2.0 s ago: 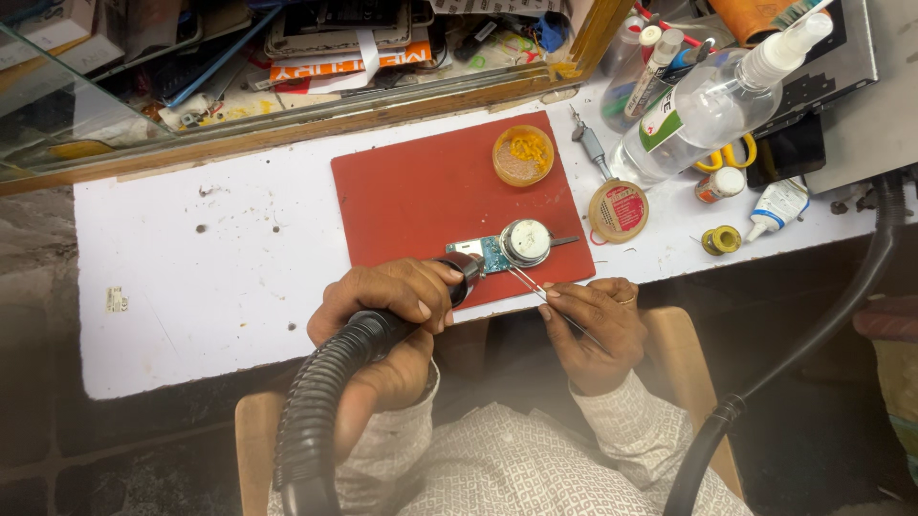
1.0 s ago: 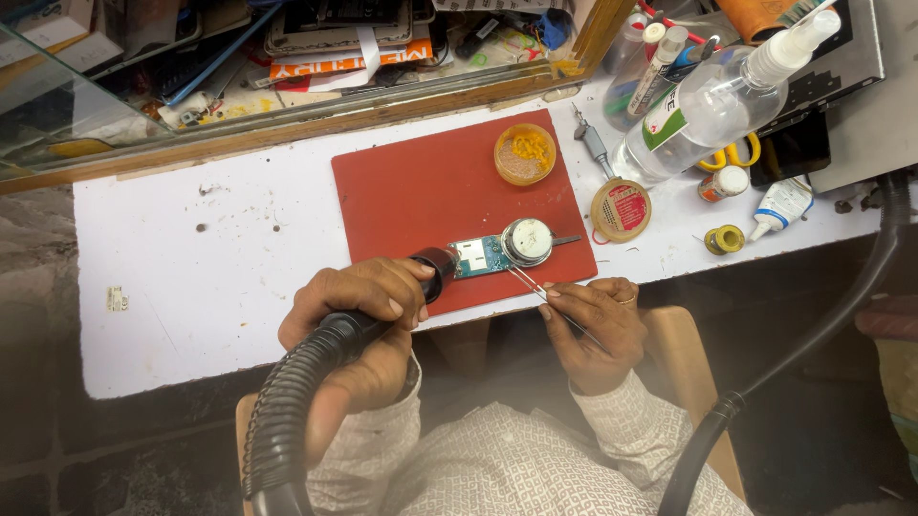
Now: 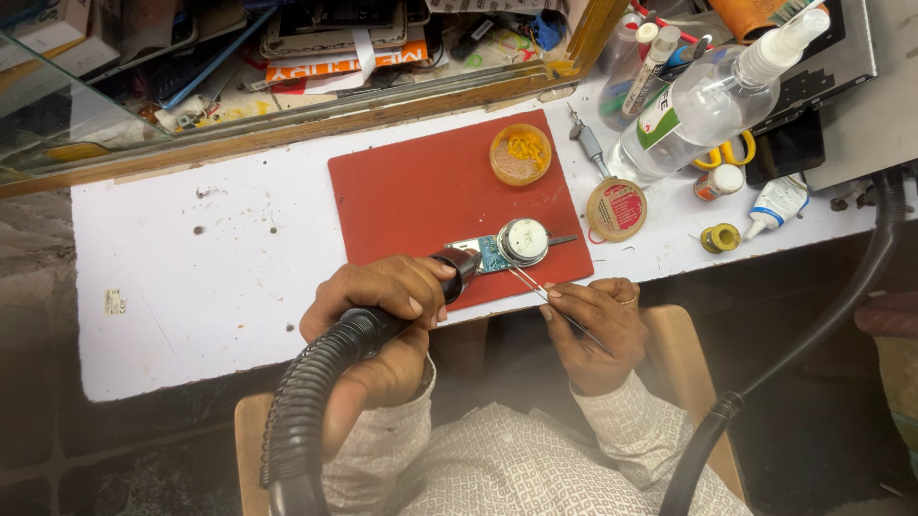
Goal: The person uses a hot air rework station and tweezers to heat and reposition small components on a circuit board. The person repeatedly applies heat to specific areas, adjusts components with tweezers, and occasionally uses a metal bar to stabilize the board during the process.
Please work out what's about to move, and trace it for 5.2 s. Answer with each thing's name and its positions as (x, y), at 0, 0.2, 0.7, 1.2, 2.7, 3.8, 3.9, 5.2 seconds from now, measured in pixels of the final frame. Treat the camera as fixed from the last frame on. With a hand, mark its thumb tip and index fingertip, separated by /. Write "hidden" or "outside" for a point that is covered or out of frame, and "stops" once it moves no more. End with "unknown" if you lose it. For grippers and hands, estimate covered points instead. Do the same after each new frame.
black hot air gun with ribbed hose: (370, 324) (372, 330) (357, 337) (351, 328) (372, 321) (350, 340) stops
metal tweezers: (538, 290) (539, 289) (538, 290) (538, 289) (539, 289) (509, 292) (506, 291) (505, 281)
left hand: (320, 434)/(402, 304) (320, 433)/(404, 313) (309, 434)/(392, 318) (306, 425)/(386, 306) (326, 430)/(402, 303) (301, 444)/(385, 319) (303, 444)/(387, 318) (299, 427)/(389, 319)
right hand: (545, 303)/(551, 294) (543, 303)/(551, 295) (542, 302)/(550, 293) (543, 301)/(550, 293) (544, 305)/(553, 294) (514, 304)/(520, 293) (511, 304)/(517, 293) (508, 288)/(510, 282)

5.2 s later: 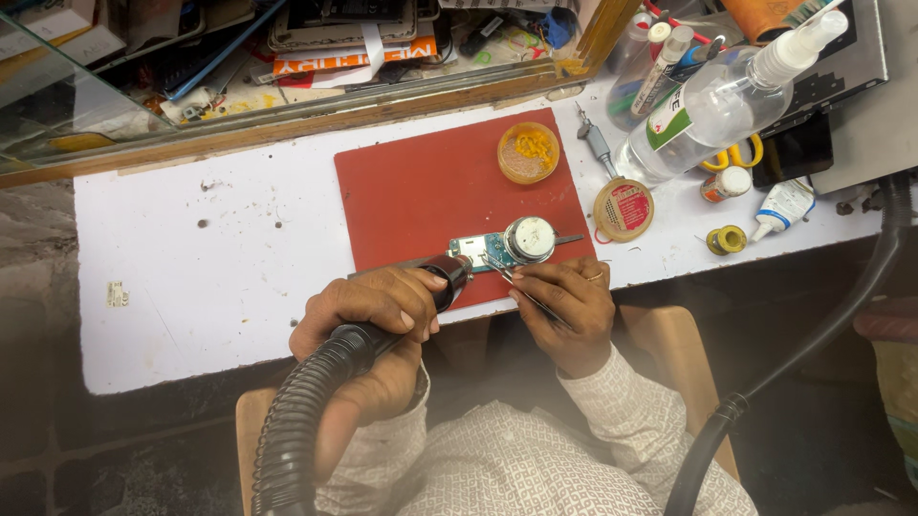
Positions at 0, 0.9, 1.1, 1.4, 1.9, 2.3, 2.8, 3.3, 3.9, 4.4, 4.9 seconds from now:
metal tweezers: (512, 281) (507, 279) (507, 278) (508, 278) (524, 277) (531, 271) (526, 244) (523, 215) stops
left hand: (311, 425)/(398, 318) (326, 450)/(404, 327) (324, 441)/(406, 331) (330, 430)/(407, 336) (323, 440)/(403, 331) (325, 438)/(406, 330) (306, 448)/(396, 325) (297, 460)/(390, 320) (302, 452)/(389, 315) (314, 444)/(393, 320) (312, 441)/(392, 320)
right hand: (515, 288)/(518, 282) (517, 293)/(510, 285) (517, 294)/(510, 284) (519, 289)/(512, 283) (519, 275)/(517, 266) (520, 271)/(519, 260) (521, 255)/(519, 240) (514, 212)/(520, 206) (513, 214)/(522, 181) (519, 217)/(532, 193) (520, 218)/(531, 195)

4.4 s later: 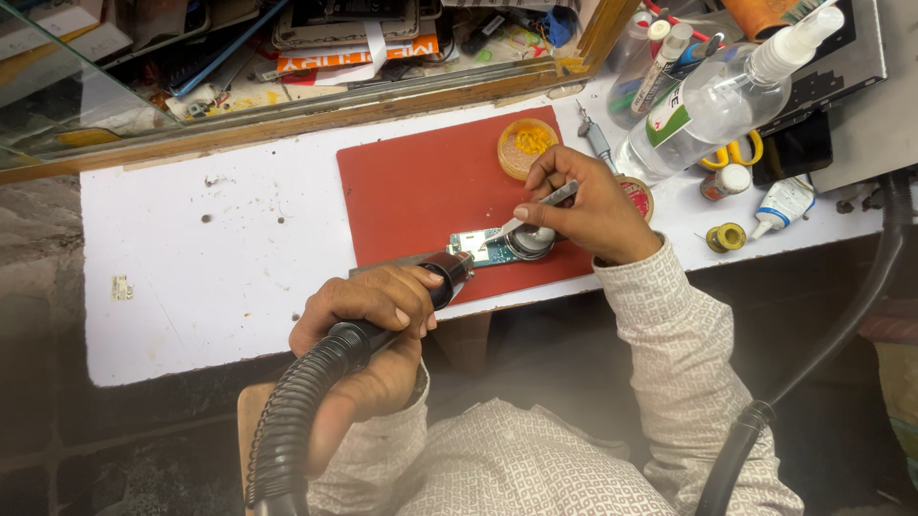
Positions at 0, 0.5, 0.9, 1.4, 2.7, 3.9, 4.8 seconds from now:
right hand: (519, 215)/(532, 192) (520, 216)/(531, 193) (517, 212)/(529, 189) (516, 225)/(528, 199) (531, 231)/(509, 216) stops

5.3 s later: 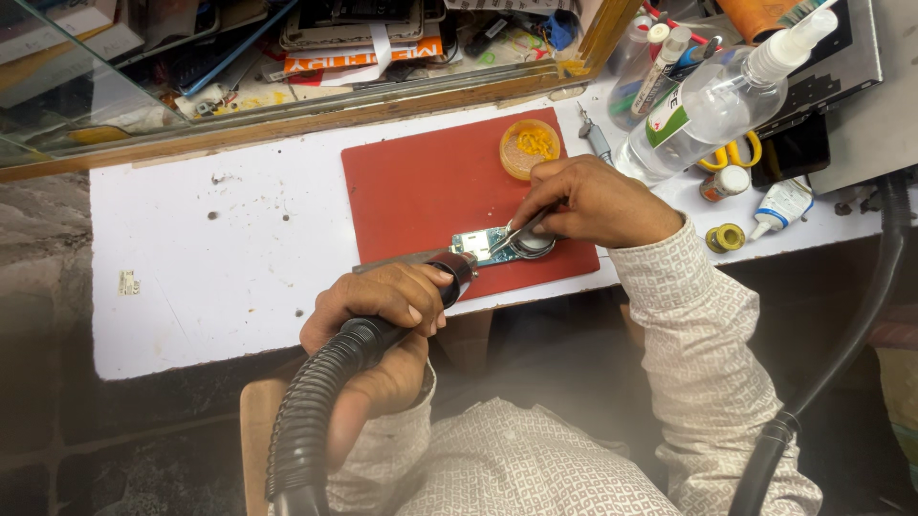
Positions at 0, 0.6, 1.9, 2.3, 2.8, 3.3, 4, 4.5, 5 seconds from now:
left hand: (329, 438)/(403, 314) (327, 440)/(405, 313) (312, 427)/(391, 304) (318, 424)/(395, 304) (338, 439)/(414, 311) (341, 436)/(415, 307) (327, 437)/(403, 310) stops

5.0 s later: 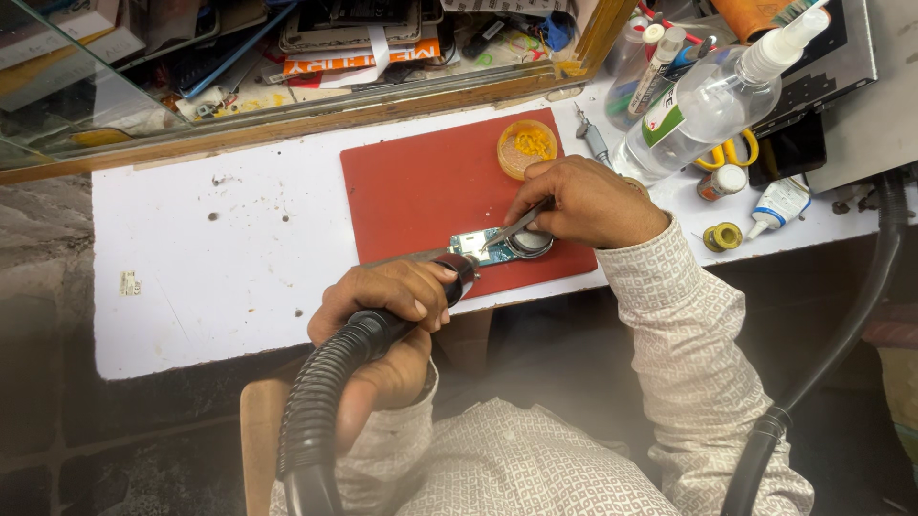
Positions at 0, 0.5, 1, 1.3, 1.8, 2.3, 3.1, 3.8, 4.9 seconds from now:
black hot air gun with ribbed hose: (377, 328) (371, 329) (390, 324) (377, 327) (386, 326) (370, 330) (375, 330) (378, 332) (367, 364)
left hand: (333, 433)/(410, 307) (327, 435)/(403, 309) (346, 422)/(423, 303) (334, 429)/(409, 307) (344, 426)/(420, 304) (325, 441)/(402, 309) (329, 436)/(408, 308) (335, 433)/(412, 311) (325, 462)/(400, 342)

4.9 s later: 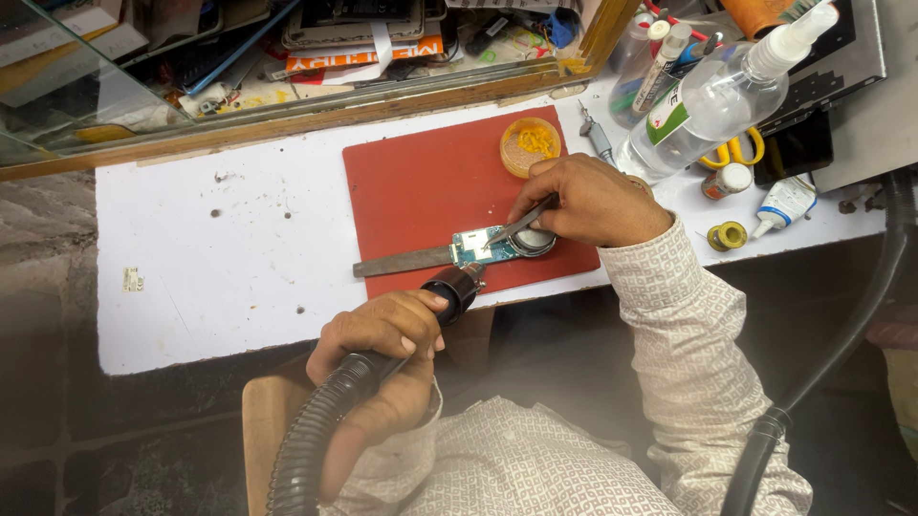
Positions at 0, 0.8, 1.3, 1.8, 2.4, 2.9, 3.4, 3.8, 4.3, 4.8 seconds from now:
metal tweezers: (521, 224) (521, 224) (521, 225) (520, 225) (555, 206) (579, 153) (550, 157) (571, 191) (525, 284) (518, 284)
right hand: (544, 224)/(517, 219) (543, 225)/(517, 219) (542, 226)/(519, 220) (543, 227)/(518, 219) (561, 221)/(551, 197) (587, 163)/(586, 149) (553, 160)/(552, 150) (582, 205)/(587, 191) (534, 297)/(536, 289) (525, 296)/(525, 286)

